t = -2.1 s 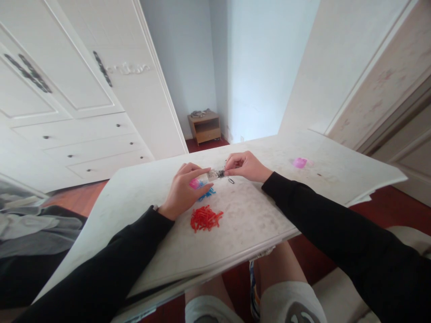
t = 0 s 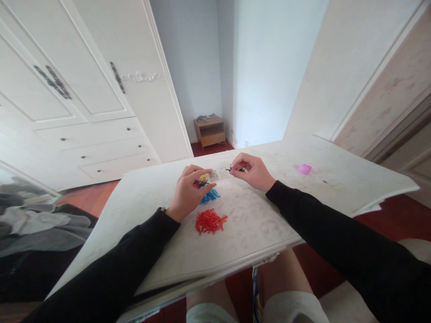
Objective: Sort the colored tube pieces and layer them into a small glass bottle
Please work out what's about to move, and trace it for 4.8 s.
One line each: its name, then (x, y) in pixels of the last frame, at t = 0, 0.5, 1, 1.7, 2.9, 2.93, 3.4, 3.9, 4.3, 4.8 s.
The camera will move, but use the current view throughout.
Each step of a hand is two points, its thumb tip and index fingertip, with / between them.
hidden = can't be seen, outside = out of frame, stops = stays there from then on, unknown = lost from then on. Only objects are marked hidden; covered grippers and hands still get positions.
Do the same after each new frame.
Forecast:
small glass bottle: (208, 178) (209, 177) (204, 170) (208, 171) (210, 181) (210, 181) (210, 181) (209, 177) (202, 171) (202, 171)
bunch of black tube pieces: hidden hidden hidden (234, 166) (223, 178) (223, 178) (223, 177) (219, 174) (198, 166) hidden
left hand: (215, 182)/(212, 172) (215, 182)/(212, 172) (207, 175)/(201, 167) (210, 177)/(206, 169) (217, 185)/(215, 173) (217, 185)/(215, 173) (217, 185)/(215, 173) (215, 181)/(212, 172) (200, 171)/(193, 159) (203, 173)/(193, 157)
right hand: (228, 173)/(234, 169) (230, 168)/(233, 167) (241, 161)/(240, 162) (235, 167)/(235, 166) (226, 177)/(226, 178) (227, 178)/(225, 178) (227, 176)/(231, 173) (230, 170)/(228, 170) (234, 171)/(230, 171) (231, 183)/(233, 185)

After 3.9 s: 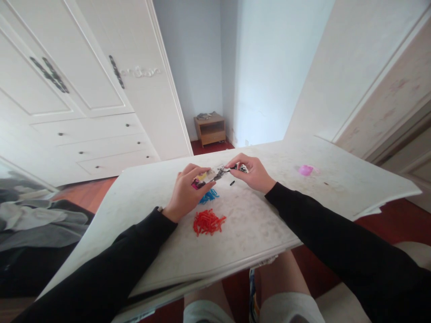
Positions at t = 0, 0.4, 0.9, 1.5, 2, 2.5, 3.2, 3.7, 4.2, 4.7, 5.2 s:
small glass bottle: (208, 177) (201, 171) (201, 170) (205, 171) (211, 177) (213, 181) (205, 172) (207, 173) (205, 176) (212, 183) (211, 182)
bunch of black tube pieces: (219, 174) (197, 165) hidden hidden hidden hidden hidden hidden hidden hidden hidden
bunch of black tube pieces: hidden hidden hidden hidden hidden hidden (241, 170) (238, 171) (236, 169) (227, 176) (225, 177)
left hand: (214, 181)/(211, 171) (199, 171)/(193, 158) (202, 173)/(192, 156) (208, 176)/(206, 164) (214, 183)/(213, 170) (217, 186)/(217, 173) (208, 178)/(198, 163) (209, 179)/(201, 165) (211, 181)/(209, 169) (215, 188)/(218, 176) (216, 188)/(217, 175)
right hand: (230, 170)/(228, 170) (234, 171)/(230, 171) (231, 183)/(233, 185) (232, 172)/(233, 174) (231, 166)/(235, 165) (231, 169)/(236, 167) (242, 174)/(240, 166) (243, 175)/(242, 174) (236, 172)/(240, 167) (227, 180)/(232, 175) (227, 181)/(231, 177)

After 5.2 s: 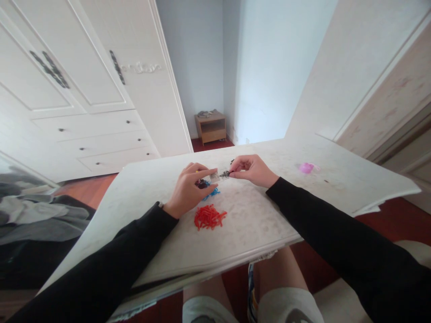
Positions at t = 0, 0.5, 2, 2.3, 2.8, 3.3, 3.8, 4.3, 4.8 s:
small glass bottle: (211, 178) (212, 177) (207, 166) (203, 165) (203, 165) (201, 168) (204, 170) (203, 170) (201, 163)
bunch of black tube pieces: hidden hidden (234, 163) (234, 159) (222, 155) (212, 161) (214, 165) (213, 165) hidden
left hand: (216, 183)/(218, 171) (216, 183)/(218, 170) (209, 174)/(206, 159) (207, 171)/(205, 158) (204, 171)/(204, 159) (205, 171)/(205, 160) (208, 174)/(209, 161) (208, 174)/(208, 161) (200, 167)/(195, 154)
right hand: (228, 177)/(231, 173) (229, 174)/(230, 172) (237, 164)/(237, 164) (234, 159)/(239, 158) (221, 152)/(226, 152) (215, 160)/(216, 162) (213, 163)/(218, 164) (216, 161)/(217, 160) (237, 154)/(234, 153)

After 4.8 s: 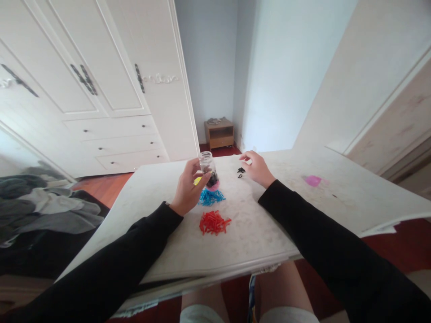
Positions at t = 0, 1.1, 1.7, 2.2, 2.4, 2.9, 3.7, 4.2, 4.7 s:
small glass bottle: (209, 170) (208, 173) (208, 176) (210, 180) (210, 180) (210, 179) (204, 170) (207, 171) (212, 180)
bunch of black tube pieces: (241, 171) (238, 174) (229, 168) (224, 173) (222, 177) (220, 178) hidden hidden hidden
left hand: (209, 174)/(205, 161) (213, 177)/(210, 164) (212, 181)/(212, 169) (215, 184)/(217, 173) (215, 184)/(217, 173) (215, 184)/(217, 172) (203, 169)/(204, 165) (212, 177)/(209, 166) (220, 185)/(221, 172)
right hand: (244, 163)/(241, 162) (241, 174)/(238, 172) (229, 171)/(233, 165) (223, 177)/(231, 169) (223, 177)/(228, 171) (225, 177)/(228, 170) (233, 167)/(232, 166) (232, 173)/(228, 166) (222, 191)/(217, 185)

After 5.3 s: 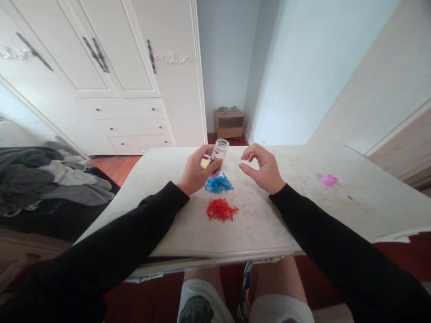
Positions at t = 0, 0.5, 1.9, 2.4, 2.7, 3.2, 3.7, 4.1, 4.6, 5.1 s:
small glass bottle: (218, 155) (213, 153) (220, 168) (220, 167) (221, 168) (220, 156) stops
bunch of red tube pieces: hidden (221, 207) (236, 167) (235, 165) (235, 166) (225, 158) (216, 157) hidden hidden hidden
left hand: (220, 160)/(219, 151) (216, 157)/(213, 149) (225, 174)/(229, 162) (227, 173)/(228, 159) (227, 173)/(228, 161) (224, 162)/(222, 153) (218, 156)/(213, 151) (221, 164)/(220, 153) stops
right hand: (239, 165)/(241, 163) (223, 211)/(219, 208) (232, 167)/(238, 168) (238, 168)/(235, 164) (236, 165)/(238, 164) (246, 157)/(243, 158) (236, 174)/(233, 175) (239, 169)/(236, 158) (221, 219)/(212, 205) (220, 208)/(219, 208)

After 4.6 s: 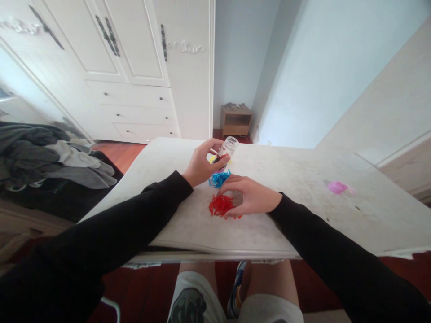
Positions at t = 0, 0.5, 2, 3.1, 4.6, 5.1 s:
small glass bottle: (226, 152) (227, 154) (229, 166) (229, 167) stops
bunch of red tube pieces: (221, 204) (223, 201) (242, 167) (241, 166) (239, 169) (235, 166)
left hand: (228, 158)/(226, 148) (228, 160)/(227, 149) (234, 173)/(237, 161) (237, 174)/(238, 162) (240, 175)/(240, 161) (239, 170)/(238, 159)
right hand: (225, 215)/(217, 201) (224, 205)/(223, 204) (244, 168)/(243, 168) (243, 166)/(253, 163) unknown

